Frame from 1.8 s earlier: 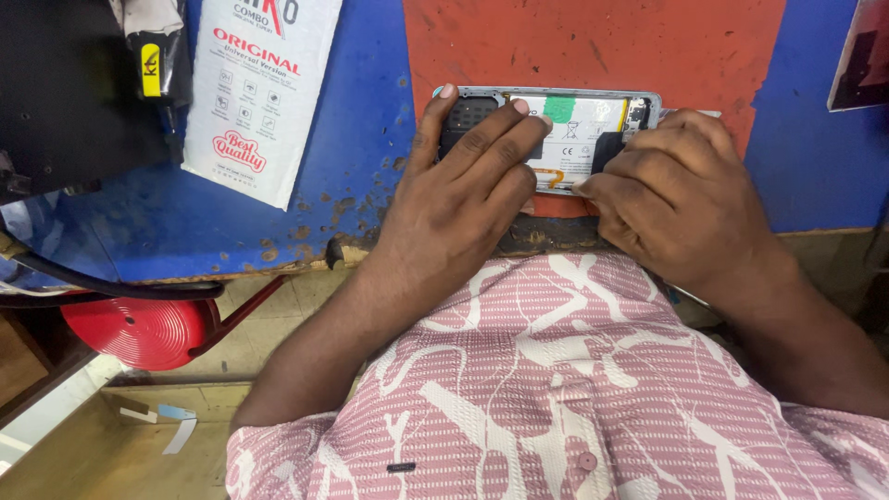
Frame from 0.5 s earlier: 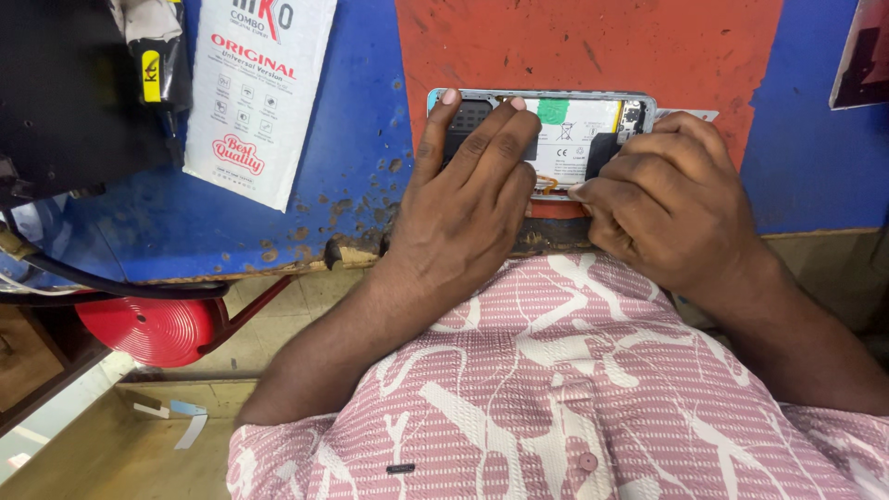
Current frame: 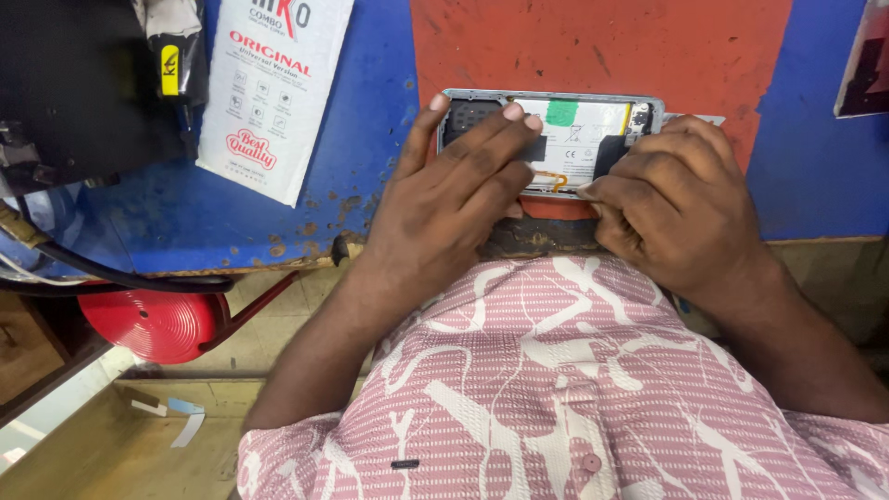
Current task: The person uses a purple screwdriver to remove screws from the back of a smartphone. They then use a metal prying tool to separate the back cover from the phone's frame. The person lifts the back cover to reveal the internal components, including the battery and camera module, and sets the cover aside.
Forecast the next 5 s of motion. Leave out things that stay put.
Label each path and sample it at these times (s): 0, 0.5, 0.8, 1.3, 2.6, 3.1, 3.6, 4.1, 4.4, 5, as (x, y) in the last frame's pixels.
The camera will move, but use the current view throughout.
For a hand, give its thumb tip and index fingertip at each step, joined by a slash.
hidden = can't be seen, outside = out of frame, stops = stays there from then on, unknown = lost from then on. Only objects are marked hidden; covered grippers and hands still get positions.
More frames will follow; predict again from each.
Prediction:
silver-blue phone frame: (550, 144) (555, 144) (556, 144) (556, 141) (558, 126) (554, 126) (556, 126) (555, 129) (555, 132) (557, 144)
left hand: (511, 198)/(520, 175) (500, 204)/(484, 180) (499, 206)/(481, 182) (503, 208)/(483, 176) (499, 194)/(488, 158) (505, 197)/(483, 168) (504, 191)/(485, 162) (499, 192)/(485, 169) (497, 193)/(486, 168) (457, 186)/(447, 178)
right hand: (595, 195)/(600, 184) (601, 193)/(605, 185) (605, 193)/(607, 184) (603, 191)/(611, 182) (543, 224)/(520, 196) (586, 213)/(573, 179) (659, 208)/(646, 185) (619, 197)/(646, 140) (594, 196)/(604, 89) (591, 199)/(619, 101)

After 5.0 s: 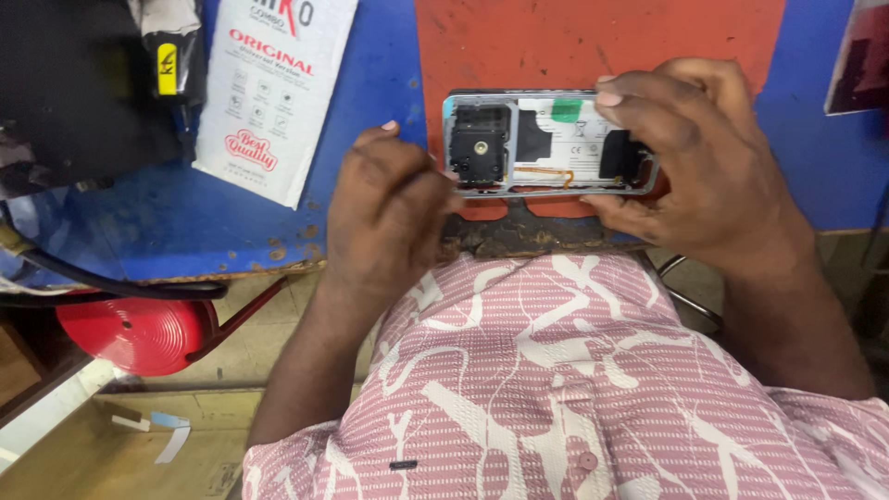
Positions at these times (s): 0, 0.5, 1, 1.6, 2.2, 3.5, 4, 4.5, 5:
black plastic motherboard cover: (479, 142) (486, 147) (474, 151) (480, 150) (479, 156) (374, 52) stops
left hand: (456, 185)/(447, 176) (440, 94)/(455, 73) (470, 121)/(534, 105) (489, 126)/(513, 110) (485, 112)/(493, 105) (496, 212)/(477, 189) (499, 211)/(480, 190) (497, 208)/(480, 183) (495, 206)/(479, 182)
right hand: (584, 198)/(611, 101) (591, 197)/(642, 112) (589, 203)/(639, 122) (595, 199)/(640, 116) (600, 195)/(642, 113) (595, 191)/(634, 130) (587, 196)/(623, 132) stops

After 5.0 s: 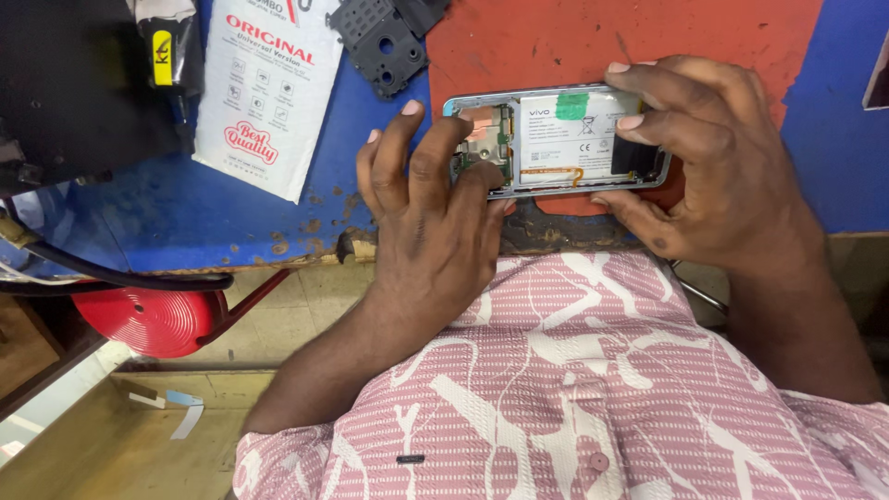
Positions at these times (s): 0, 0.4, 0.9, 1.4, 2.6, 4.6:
silver-blue phone frame: (557, 140) (556, 139) (560, 142) (577, 134) (886, 24) hidden
left hand: (504, 199)/(488, 175) (493, 194)/(487, 179) (497, 194)/(492, 181) (510, 195)/(458, 145) (494, 185)/(464, 90) (514, 204)/(462, 108)
right hand: (597, 193)/(640, 125) (595, 194)/(639, 122) (602, 191)/(646, 119) (608, 185)/(675, 105) outside (622, 151)/outside

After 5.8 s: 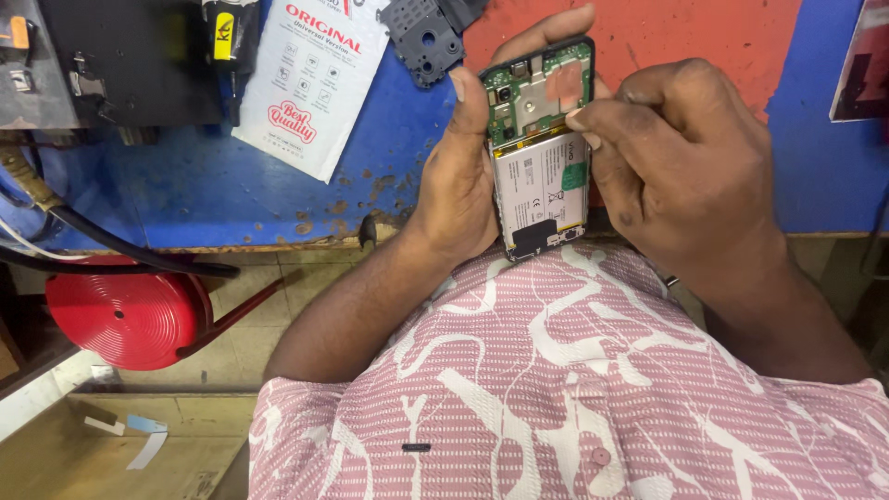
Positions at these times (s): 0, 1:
opened smartphone body with white battery: (540, 150) (516, 128)
left hand: (451, 81)/(564, 43) (417, 117)/(502, 43)
right hand: (583, 127)/(593, 120) (572, 124)/(607, 91)

